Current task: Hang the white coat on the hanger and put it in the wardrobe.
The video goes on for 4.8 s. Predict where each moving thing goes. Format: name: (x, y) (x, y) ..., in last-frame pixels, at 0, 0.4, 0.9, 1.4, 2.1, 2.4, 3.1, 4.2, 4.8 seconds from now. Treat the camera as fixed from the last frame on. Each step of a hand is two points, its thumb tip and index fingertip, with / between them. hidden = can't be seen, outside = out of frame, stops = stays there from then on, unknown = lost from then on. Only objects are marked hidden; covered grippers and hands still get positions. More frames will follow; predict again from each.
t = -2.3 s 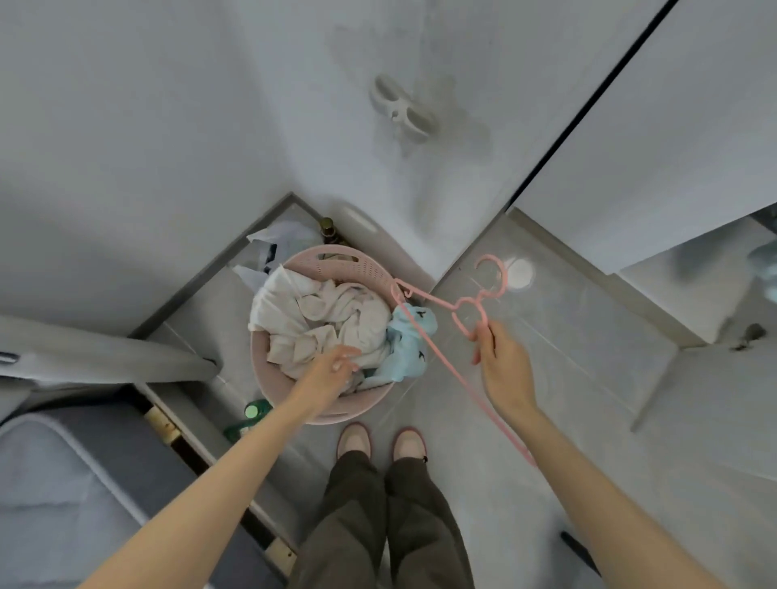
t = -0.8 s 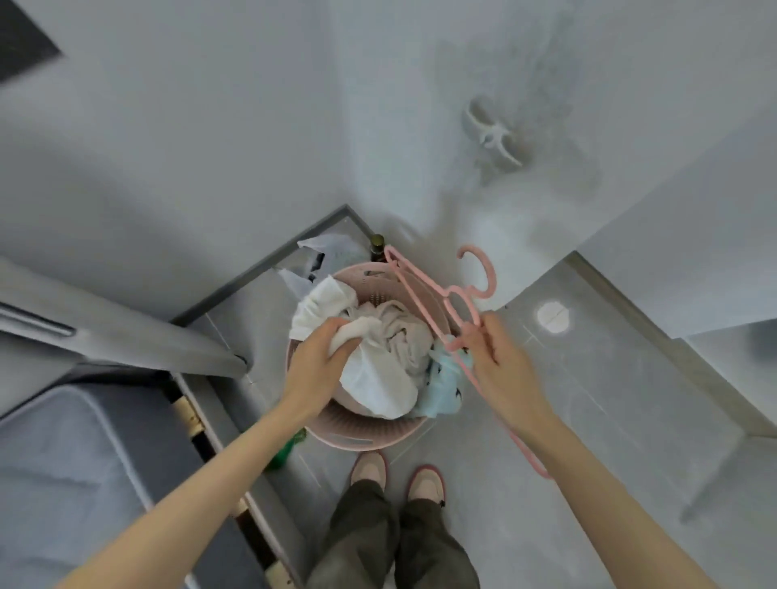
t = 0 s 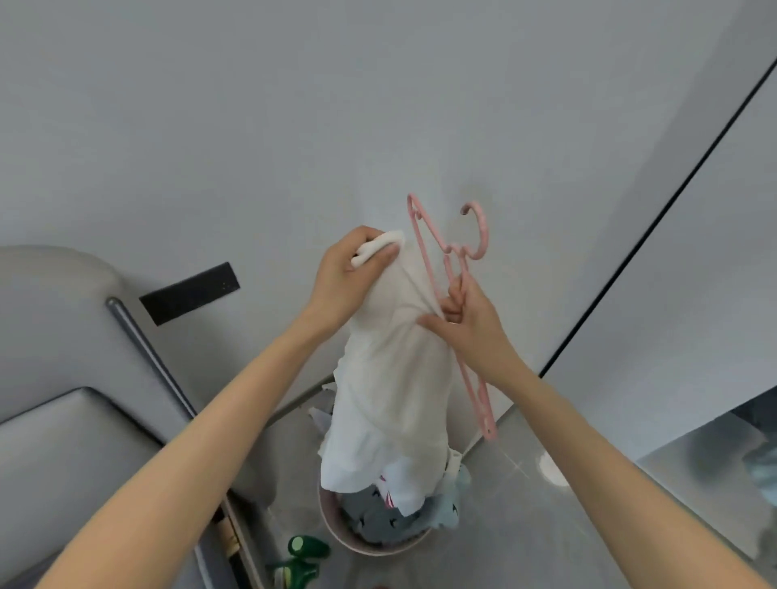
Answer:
pink plastic hanger: (455, 285) (504, 196) (529, 143) (469, 237) (457, 227) (451, 117) (475, 68) (458, 258) (421, 193)
white hooded coat with red stripes: (391, 376) (423, 375) (440, 347) (382, 392) (364, 361) (383, 338) (359, 296) (384, 348) (405, 370)
left hand: (394, 245)/(395, 249) (388, 277)/(352, 243) (394, 345)/(387, 357) (379, 248)/(381, 261) (338, 171)/(344, 186) (329, 241)/(315, 221) (343, 234)/(323, 266) (336, 194)/(333, 224) (394, 292)/(375, 276)
right hand: (418, 316)/(436, 259) (454, 219)/(508, 209) (470, 168)/(529, 158) (432, 262)/(463, 244) (399, 266)/(442, 247) (385, 155)/(439, 131) (407, 108)/(455, 86) (406, 293)/(448, 271) (377, 206)/(416, 196)

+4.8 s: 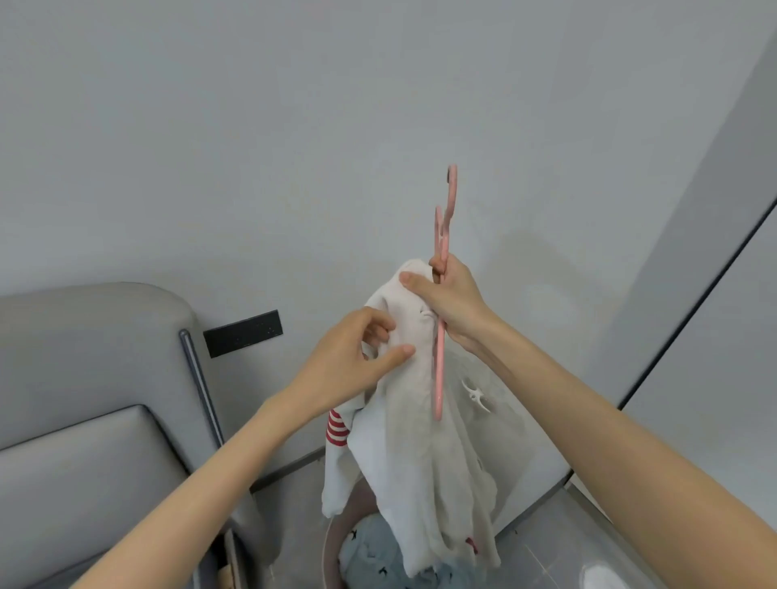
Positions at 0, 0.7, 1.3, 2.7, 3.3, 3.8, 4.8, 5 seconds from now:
pink plastic hanger: (439, 270) (449, 282) (456, 347) (508, 389) (512, 334) (457, 286) (478, 350) (494, 343)
white hooded coat with red stripes: (410, 419) (364, 431) (346, 475) (441, 464) (437, 404) (404, 417) (410, 397) (429, 402)
left hand: (409, 349)/(394, 333) (350, 305)/(354, 313) (369, 353)/(374, 347) (469, 358)/(473, 334) (489, 300)/(446, 292) (425, 277)/(398, 286) (463, 314)/(436, 298) (476, 308)/(446, 238)
right hand: (403, 276)/(435, 272) (419, 291)/(449, 284) (462, 326)/(461, 346) (527, 377)/(514, 399) (551, 317)/(527, 324) (453, 370)/(438, 347) (500, 262)/(497, 318) (529, 255)/(518, 312)

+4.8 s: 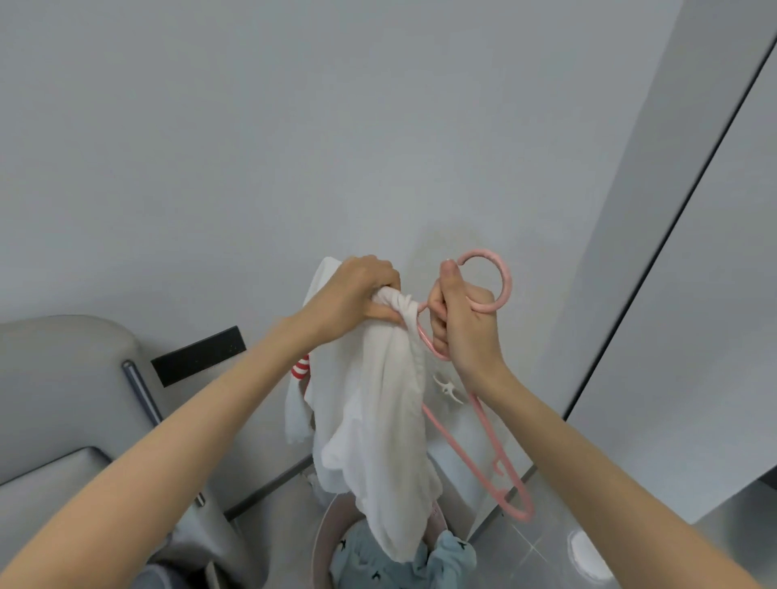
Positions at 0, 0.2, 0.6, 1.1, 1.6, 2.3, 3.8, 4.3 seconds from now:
pink plastic hanger: (435, 350) (448, 342) (469, 307) (471, 300) (419, 303) (373, 345) (515, 268) (504, 268)
white hooded coat with red stripes: (370, 407) (388, 410) (410, 399) (434, 376) (396, 433) (380, 456) (491, 439) (509, 470)
left hand: (417, 315)/(390, 300) (430, 306)/(393, 238) (445, 383)/(445, 292) (450, 381)/(458, 331) (401, 321)/(409, 337) (327, 342)/(327, 359) (406, 325)/(397, 347) (435, 395)/(435, 447)
right hand: (446, 258)/(448, 316) (473, 249)/(467, 308) (512, 218)/(494, 267) (519, 215)/(498, 265) (416, 241)/(431, 284) (386, 341)/(404, 342) (533, 265)/(519, 275) (523, 264)/(511, 274)

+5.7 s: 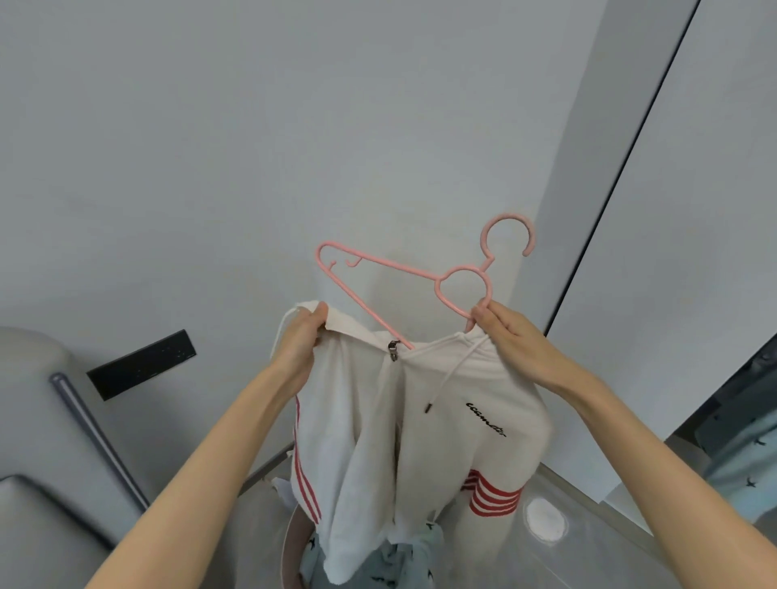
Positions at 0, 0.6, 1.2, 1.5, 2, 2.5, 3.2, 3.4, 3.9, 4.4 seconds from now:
pink plastic hanger: (459, 311) (401, 347) (435, 313) (444, 299) (461, 325) (467, 354) (505, 327) (500, 329) (533, 332) (498, 325)
white hooded coat with red stripes: (407, 431) (400, 433) (411, 437) (408, 419) (427, 433) (440, 470) (464, 418) (462, 415) (453, 440) (449, 440)
left hand: (324, 305)/(334, 312) (343, 276)/(367, 276) (403, 297)/(374, 310) (409, 281)/(381, 297) (429, 313)/(396, 323) (428, 322)/(417, 335) (416, 337)/(392, 319) (369, 276)/(367, 251) (366, 288)/(350, 317) (454, 299)/(458, 276)
right hand: (474, 306)/(469, 332) (419, 328)/(440, 359) (466, 304)/(465, 295) (494, 321)/(497, 292) (492, 326)/(484, 290) (457, 308)/(451, 328) (518, 270)/(504, 290) (511, 268)/(495, 293) (553, 272)/(540, 305) (508, 262)/(505, 300)

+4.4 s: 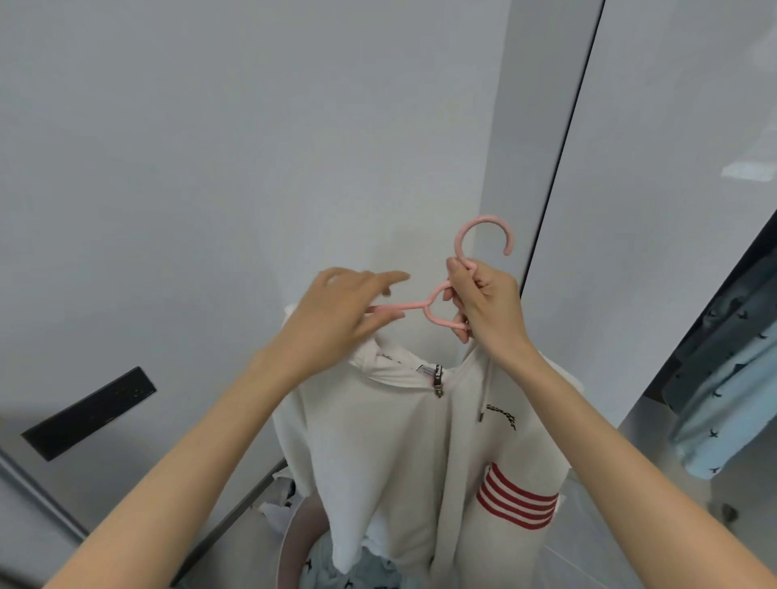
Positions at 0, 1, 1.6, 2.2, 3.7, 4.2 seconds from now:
pink plastic hanger: (449, 324) (435, 325) (419, 318) (408, 287) (409, 303) (391, 301)
white hooded coat with red stripes: (413, 449) (407, 453) (400, 449) (405, 432) (392, 428) (383, 425)
left hand: (401, 304)/(405, 279) (400, 324)/(415, 301) (382, 323)/(396, 300) (370, 290)/(378, 279) (368, 304)/(365, 309) (353, 296)/(351, 313)
right hand: (451, 259)/(453, 298) (494, 288)/(487, 265) (464, 301)/(462, 306) (479, 339)/(479, 333) (468, 314)/(483, 305) (476, 293)/(472, 274)

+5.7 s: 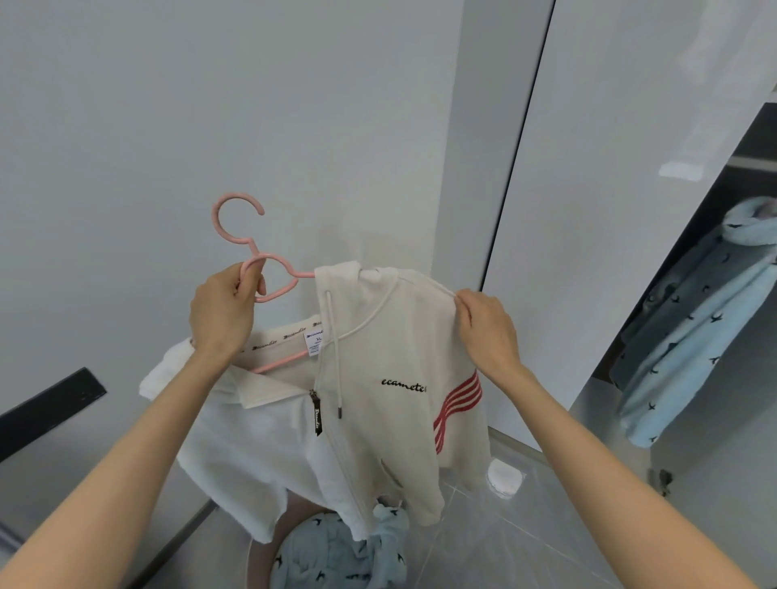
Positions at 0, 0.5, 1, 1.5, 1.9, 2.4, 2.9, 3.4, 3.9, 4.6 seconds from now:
pink plastic hanger: (273, 296) (349, 305) (359, 314) (361, 302) (358, 294) (338, 276) (361, 274) (433, 309) (547, 303) (714, 322)
white hooded coat with red stripes: (334, 407) (332, 433) (366, 450) (358, 437) (342, 434) (339, 416) (342, 415) (377, 441) (501, 458) (635, 453)
left hand: (254, 255)/(260, 292) (344, 268)/(327, 301) (349, 282)/(338, 315) (350, 266)/(341, 301) (347, 263)/(339, 297) (325, 244)/(322, 280) (346, 239)/(339, 276) (429, 273)/(411, 277) (410, 289)/(398, 293) (528, 269)/(534, 271)
right hand: (463, 301)/(455, 315) (396, 319)/(382, 301) (422, 311)/(411, 312) (460, 298)/(453, 296) (412, 360)/(419, 369) (372, 392)/(366, 393) (402, 390)/(400, 391) (455, 299)/(454, 320) (579, 292)/(573, 327) (762, 316)/(738, 350)

